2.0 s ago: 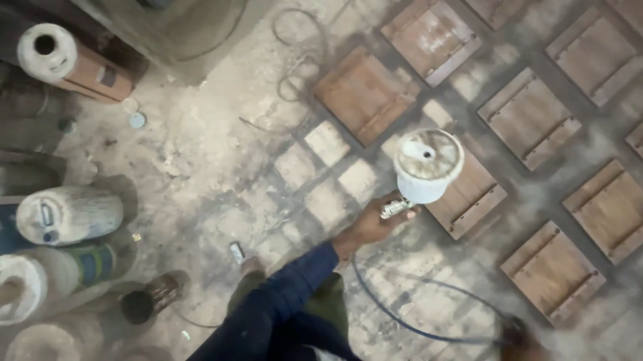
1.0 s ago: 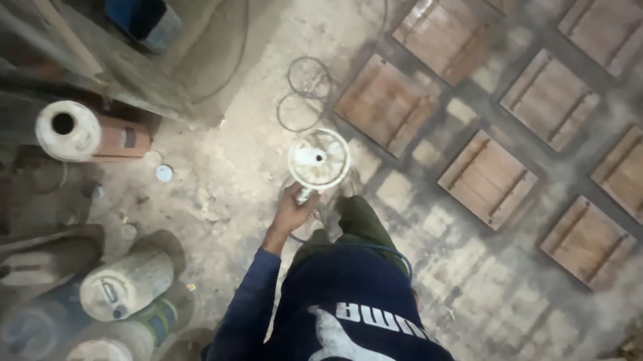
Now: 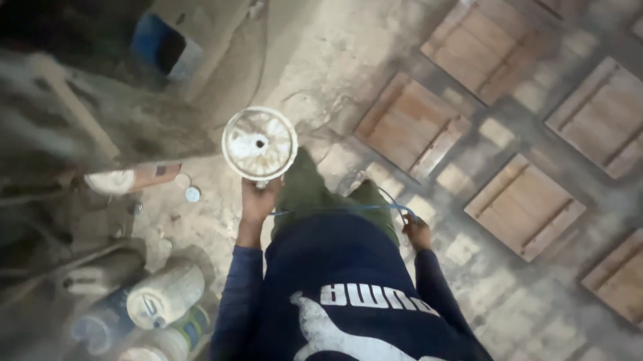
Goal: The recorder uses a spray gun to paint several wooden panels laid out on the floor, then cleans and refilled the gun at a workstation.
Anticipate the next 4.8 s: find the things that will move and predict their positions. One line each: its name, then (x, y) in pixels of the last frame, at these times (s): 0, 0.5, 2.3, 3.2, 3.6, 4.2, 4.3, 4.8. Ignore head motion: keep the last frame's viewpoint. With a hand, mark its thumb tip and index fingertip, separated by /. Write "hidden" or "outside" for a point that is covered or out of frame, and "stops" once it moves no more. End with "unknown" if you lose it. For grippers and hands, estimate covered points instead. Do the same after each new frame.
spray gun with white paint cup: (260, 147) (252, 140) (503, 350) (507, 234) (509, 187) (513, 172) (512, 175) (507, 173)
long blue air hose: (392, 206) (346, 236) hidden (537, 360) (523, 327) (522, 314) stops
left hand: (279, 172)/(279, 164) (250, 165)/(254, 153) outside (501, 260)/(495, 243) (509, 214)/(505, 202) (512, 197)/(509, 186) stops
right hand: (409, 217)/(405, 218) (352, 247)/(351, 249) unknown

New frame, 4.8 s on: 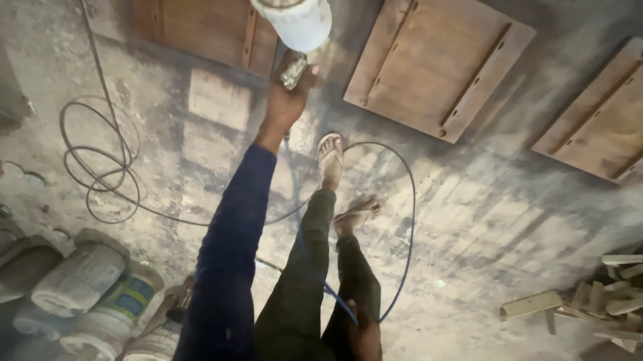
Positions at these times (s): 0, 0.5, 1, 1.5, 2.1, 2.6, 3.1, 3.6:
spray gun with white paint cup: (298, 30) (281, 126) (329, 86) (304, 183) (361, 183) (412, 164) (427, 138) (453, 123)
long blue air hose: (413, 226) (422, 235) (450, 254) (460, 281) (449, 281) (450, 283) (452, 274) (462, 270)
left hand: (316, 76)/(306, 57) (285, 165)/(276, 145) (342, 125)/(329, 107) (338, 208)/(335, 204) (389, 208)/(384, 205) (422, 194)/(414, 186) (437, 173)/(428, 162) (458, 163)/(450, 150)
right hand: (350, 307)/(351, 305) (375, 319)/(379, 306) (420, 318)/(420, 318) (486, 341)/(481, 341) (481, 340)/(473, 343) (483, 336)/(473, 342) (487, 329)/(475, 333) (493, 324)/(480, 328)

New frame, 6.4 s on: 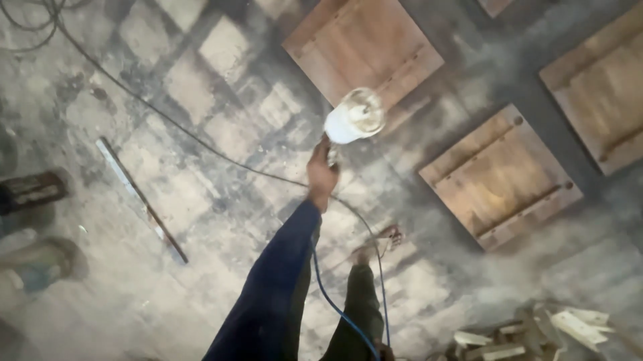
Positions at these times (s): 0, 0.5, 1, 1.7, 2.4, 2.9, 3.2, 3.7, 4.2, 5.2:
spray gun with white paint cup: (352, 120) (355, 68) (245, 90) (319, 175) (439, 304) (421, 248) (399, 242) (414, 254) (441, 277) (437, 261)
long blue air hose: hidden hidden (353, 245) (358, 261) outside outside outside outside outside outside
left hand: (333, 158)/(326, 134) (327, 112)/(323, 82) (243, 120)/(238, 109) (299, 213)/(307, 197) (394, 338)/(403, 310) (390, 289)/(392, 263) (399, 282)/(391, 263) (417, 289)/(411, 278) (435, 310)/(430, 295) (434, 288)/(432, 280)

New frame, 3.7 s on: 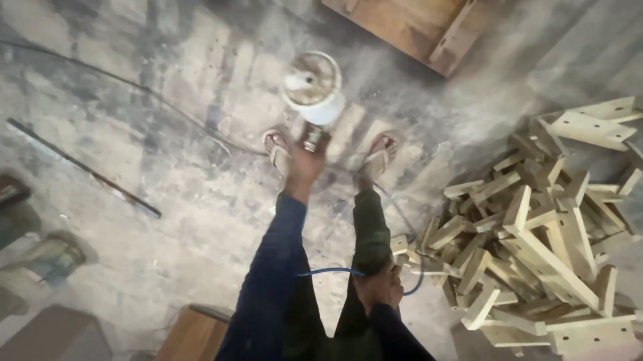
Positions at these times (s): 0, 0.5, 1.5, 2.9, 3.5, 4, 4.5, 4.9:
spray gun with white paint cup: (313, 96) (352, 111) (329, 87) (377, 21) outside outside (338, 78) (349, 102)
long blue air hose: (416, 246) (399, 246) (400, 244) (416, 227) (423, 219) (423, 223) (411, 223) (399, 227)
left hand: (331, 138)/(323, 128) (355, 153)/(349, 139) (339, 124)/(334, 115) (377, 60)/(369, 45) (417, 37)/(410, 18) (423, 46)/(411, 27) (364, 118)/(356, 107) (360, 143)/(356, 137)
right hand: (353, 270)/(390, 257) (351, 267)/(389, 258) (350, 265)/(385, 262) (370, 245)/(405, 241) (379, 238)/(415, 233) (378, 239)/(413, 235) (367, 244)/(402, 243) (356, 249)/(393, 247)

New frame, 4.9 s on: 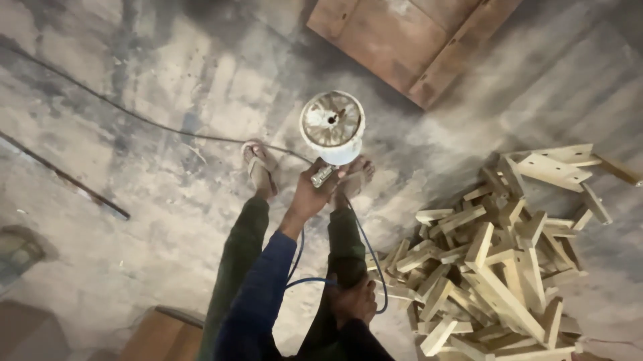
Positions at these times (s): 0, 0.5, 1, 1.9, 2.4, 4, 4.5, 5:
spray gun with white paint cup: (332, 133) outside outside outside outside (477, 173) (612, 111) (406, 242)
long blue air hose: (374, 257) (346, 228) (294, 196) (281, 199) (306, 240) (386, 282) (369, 302) (350, 326)
left hand: (339, 176)/(337, 168) outside (171, 23)/(178, 1) outside (231, 3)/outside (440, 211)/(448, 179) (519, 154)/(549, 121) (364, 265)/(374, 238)
right hand: (330, 277)/(367, 275) (293, 249)/(319, 262) (215, 240)/(222, 240) (215, 252)/(216, 253) (246, 282)/(245, 280) (396, 333)/(383, 325) unknown

